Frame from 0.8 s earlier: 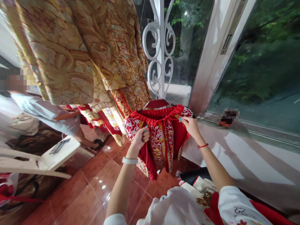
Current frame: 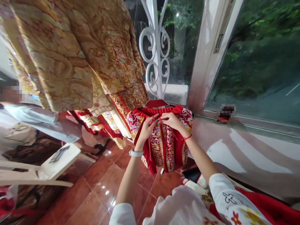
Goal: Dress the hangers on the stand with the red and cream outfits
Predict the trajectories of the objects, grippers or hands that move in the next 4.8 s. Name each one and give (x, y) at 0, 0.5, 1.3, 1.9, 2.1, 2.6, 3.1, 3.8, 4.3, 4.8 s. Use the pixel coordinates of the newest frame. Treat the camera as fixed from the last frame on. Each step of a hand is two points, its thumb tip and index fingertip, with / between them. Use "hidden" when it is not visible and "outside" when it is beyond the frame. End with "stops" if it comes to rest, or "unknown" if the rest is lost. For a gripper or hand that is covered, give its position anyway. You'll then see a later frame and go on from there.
red embroidered pleated skirt: (160, 137) (160, 135) (159, 135) (161, 134) (160, 134) (160, 134) (160, 137) (158, 137) (156, 134) (158, 132)
left hand: (158, 122)/(160, 116) (159, 121)/(161, 119) (152, 120)/(153, 121) (141, 122)/(139, 113) (134, 120)/(131, 112) (129, 118)/(129, 117) (131, 124)/(131, 120) (137, 118)/(136, 112) (134, 115)/(137, 115) (134, 113)/(133, 110)
right hand: (159, 118)/(159, 121) (161, 120)/(158, 122) (173, 114)/(172, 119) (181, 113)/(180, 105) (182, 109)/(180, 103) (184, 109)/(181, 108) (184, 110)/(180, 106) (176, 108)/(173, 102) (173, 103)/(171, 106) (172, 103)/(171, 102)

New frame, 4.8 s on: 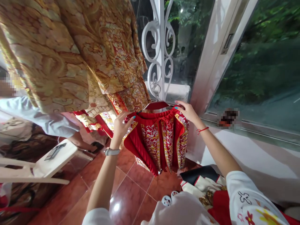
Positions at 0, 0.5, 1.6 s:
right hand: (175, 107)/(173, 106) (175, 105)/(172, 108) (185, 117)/(184, 108)

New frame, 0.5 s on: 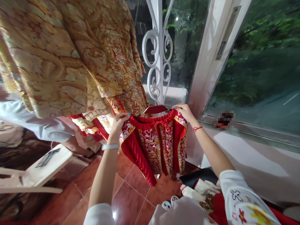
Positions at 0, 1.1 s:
left hand: (131, 117)/(130, 116) (134, 122)/(137, 116)
right hand: (174, 108)/(171, 111) (184, 119)/(183, 110)

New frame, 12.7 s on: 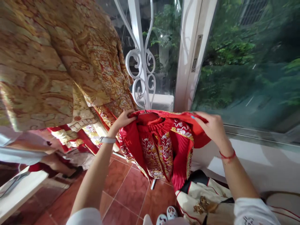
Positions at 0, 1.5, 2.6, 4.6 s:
red embroidered jacket: (164, 125) (156, 139) (142, 145) (146, 143)
right hand: (194, 117)/(190, 115) (193, 123)/(189, 114) (176, 148)/(174, 135) (167, 162)/(168, 162)

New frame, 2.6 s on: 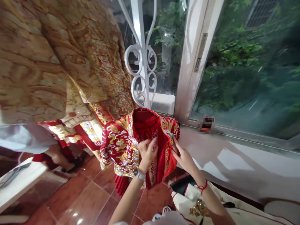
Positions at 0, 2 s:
red embroidered jacket: (138, 145) (144, 142)
left hand: (154, 141)/(153, 136) (144, 175)/(141, 176)
right hand: (174, 150)/(173, 137) (165, 163)/(165, 163)

